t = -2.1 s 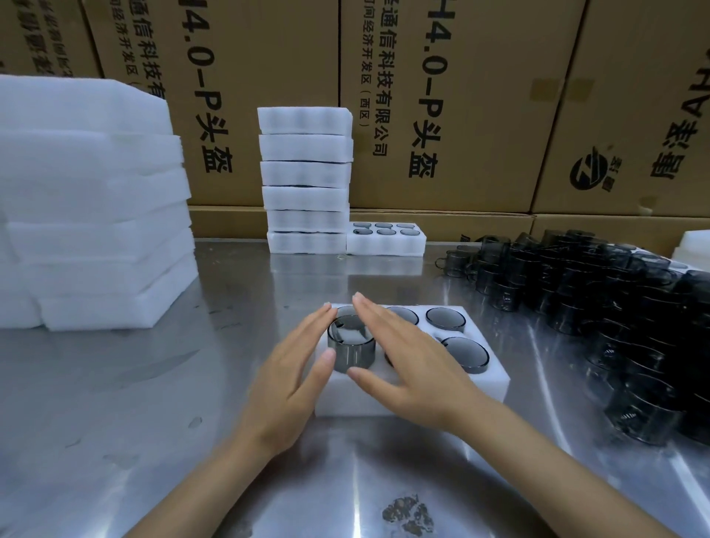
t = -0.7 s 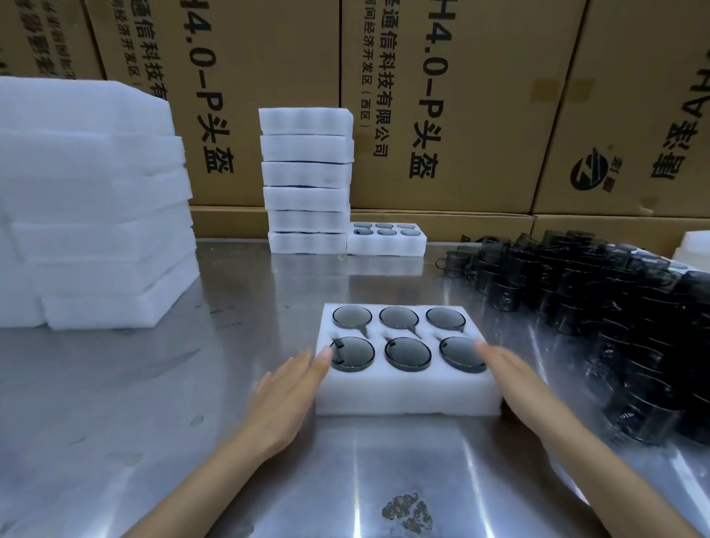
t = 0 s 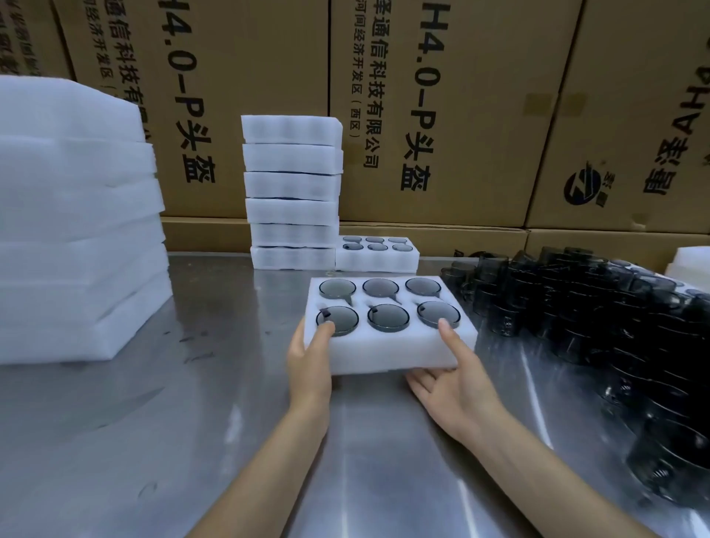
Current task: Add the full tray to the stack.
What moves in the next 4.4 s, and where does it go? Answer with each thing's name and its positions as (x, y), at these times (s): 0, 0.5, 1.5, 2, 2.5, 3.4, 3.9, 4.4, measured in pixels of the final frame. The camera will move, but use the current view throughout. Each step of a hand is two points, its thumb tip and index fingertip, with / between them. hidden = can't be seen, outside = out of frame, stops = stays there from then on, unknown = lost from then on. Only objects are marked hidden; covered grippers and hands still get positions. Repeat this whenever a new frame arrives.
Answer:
white foam tray: (388, 326) (386, 257) (384, 231) stops
white foam tray: (61, 111) (61, 111) (61, 111) (61, 111) (61, 111) (61, 111) (61, 111) (50, 124)
left hand: (333, 324)/(334, 309) (326, 293)/(316, 282) (330, 290)/(333, 276) (333, 292)/(339, 279) (334, 293)/(342, 282) (352, 331)/(357, 321) (309, 325)/(319, 300) (82, 167)/(46, 68)
right hand: (430, 322)/(415, 321) (401, 257)/(394, 263) (386, 226)/(390, 236) (371, 243)/(373, 252) (362, 244)/(361, 265) (384, 329)/(377, 349) (361, 376)/(359, 391) (359, 378)/(354, 390)

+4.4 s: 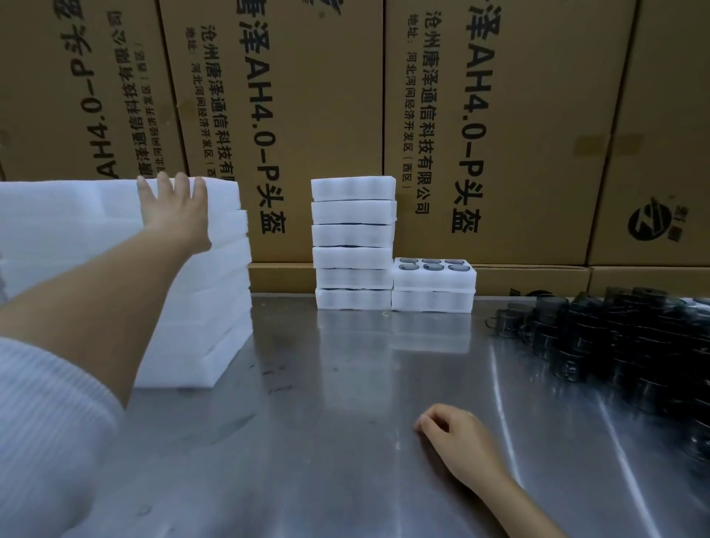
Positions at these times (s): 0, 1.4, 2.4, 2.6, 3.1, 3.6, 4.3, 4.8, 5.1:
white foam tray: (171, 199) (388, 392) (460, 452) (462, 453) stops
smoky glass cup: hidden hidden hidden hidden (649, 328) (651, 326) (403, 379) (401, 390) (401, 392)
left hand: (207, 238)/(191, 173) (333, 466)/(351, 417) (383, 372)/(406, 410) (375, 376)/(407, 391) (355, 386)/(375, 383) (361, 387)/(378, 386) (392, 382)/(384, 355) (405, 401)/(393, 372) (390, 386)/(391, 351)
right hand: (422, 417)/(418, 429) (508, 368)/(476, 379) (507, 377)/(493, 391) (511, 376)/(503, 375) (639, 327)/(648, 314) (652, 325)/(644, 314) (425, 375)/(413, 377) (434, 388)/(395, 366) (427, 394)/(398, 356)

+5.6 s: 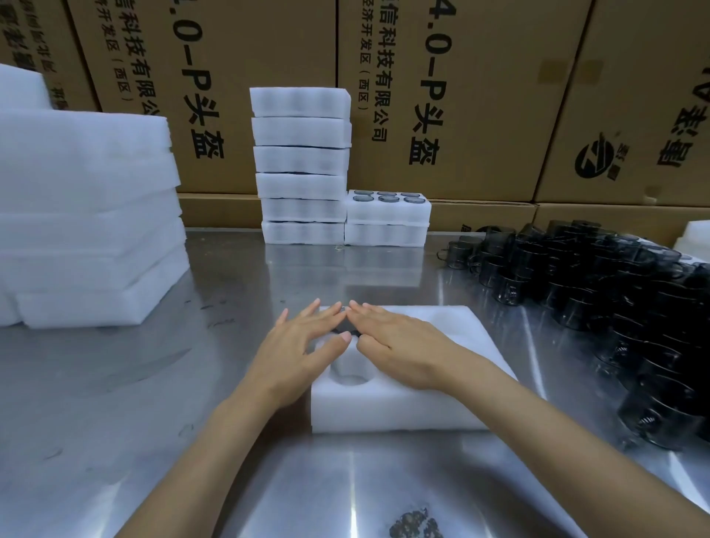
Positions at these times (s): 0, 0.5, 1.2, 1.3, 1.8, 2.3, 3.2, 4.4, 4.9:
smoky glass cup: hidden hidden (526, 260) (522, 252) (457, 272) (411, 295) (405, 297) (406, 312) (406, 317)
left hand: (344, 333)/(351, 303) (315, 304)/(324, 293) (349, 346)/(326, 288) (347, 349)/(328, 287) (331, 347)/(335, 296) (332, 348)/(335, 297) (414, 317)/(411, 276) (413, 327)/(404, 282) (403, 327)/(398, 285)
right hand: (361, 332)/(343, 304) (453, 267)/(444, 251) (525, 260)/(533, 255) (523, 252)/(528, 249) (462, 274)/(462, 274) (407, 320)/(404, 314) (431, 297)/(406, 276) (405, 322)/(398, 295) (421, 291)/(404, 279)

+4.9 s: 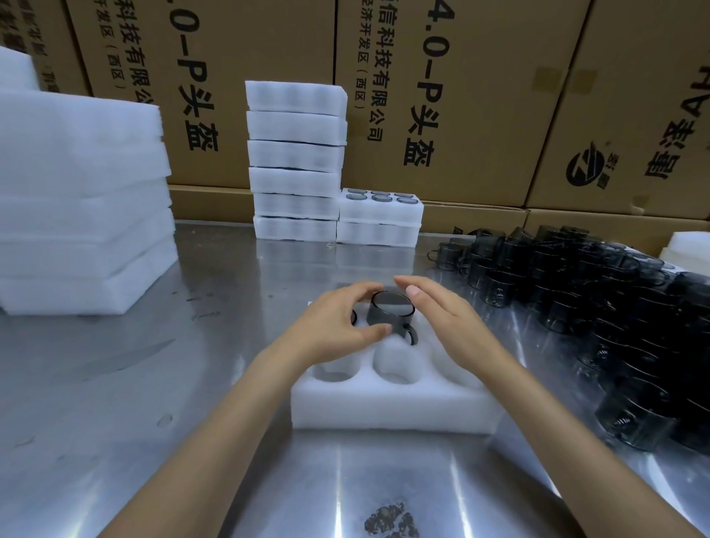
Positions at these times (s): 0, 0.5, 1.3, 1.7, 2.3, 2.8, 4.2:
smoky glass cup: hidden hidden (500, 292) (499, 299) (468, 275) (446, 312) (440, 321)
left hand: (388, 324)/(385, 282) (380, 339)/(384, 297) (361, 310)/(371, 307) (361, 313)/(370, 309) (361, 313)/(369, 305) (361, 315)/(369, 307) (434, 346)/(427, 309)
right hand: (407, 288)/(391, 276) (390, 326)/(377, 300) (495, 295)/(508, 274) (488, 292)/(491, 294) (473, 276)/(475, 273) (442, 309)/(447, 309) (452, 316)/(428, 303)

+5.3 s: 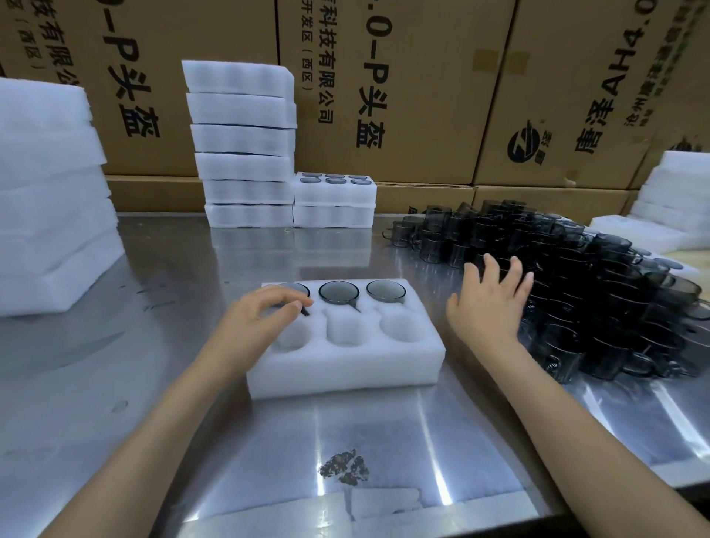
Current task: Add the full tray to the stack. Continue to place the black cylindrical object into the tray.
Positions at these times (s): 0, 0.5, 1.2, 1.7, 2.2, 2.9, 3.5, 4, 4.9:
smoky glass cup: hidden (506, 325) (488, 336) (481, 302) (406, 310) (403, 318) (395, 325) stops
smoky glass cup: hidden hidden hidden hidden hidden hidden hidden (528, 310) (466, 326)
left hand: (298, 303)/(314, 306) (296, 304)/(314, 307) (296, 304)/(313, 308) (294, 302)/(314, 307) (291, 303)/(311, 310) (389, 347)/(390, 288) (397, 372)/(394, 315) (384, 366)/(376, 331) (377, 357)/(380, 334)
right hand: (461, 296)/(471, 272) (465, 319)/(481, 312) (484, 312)/(474, 272) (454, 298)/(480, 271) (382, 303)/(395, 287) (417, 306)/(401, 270) (399, 333)/(380, 301) (507, 312)/(515, 293) (450, 321)/(467, 329)

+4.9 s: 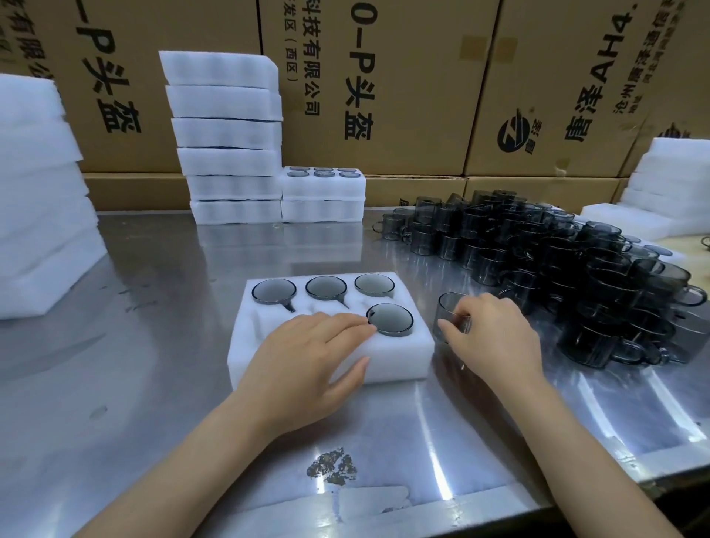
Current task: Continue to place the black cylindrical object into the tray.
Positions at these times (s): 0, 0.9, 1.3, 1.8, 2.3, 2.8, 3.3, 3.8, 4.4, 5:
smoky glass cup: (456, 318) (323, 317) (328, 316) (328, 323) (328, 327) (329, 326) (329, 326) (329, 326) (329, 326) hidden
smoky glass cup: hidden hidden hidden hidden hidden (517, 293) (460, 301) (450, 267) (255, 309) (260, 318)
left hand: (364, 353)/(368, 330) (324, 315)/(330, 280) (337, 330)/(323, 293) (326, 333)/(323, 303) (324, 337)/(321, 325) (280, 299)/(305, 294) (220, 279)/(248, 250) (227, 282)/(249, 254) (201, 275)/(232, 254) (218, 281)/(248, 262)
right hand: (440, 314)/(458, 322) (345, 325)/(344, 319) (334, 333)/(337, 316) (340, 339)/(318, 287) (332, 337)/(314, 296) (512, 299)/(513, 269) (462, 296)/(439, 274) (426, 263)/(454, 245) (214, 290)/(252, 276) (228, 320)/(253, 292)

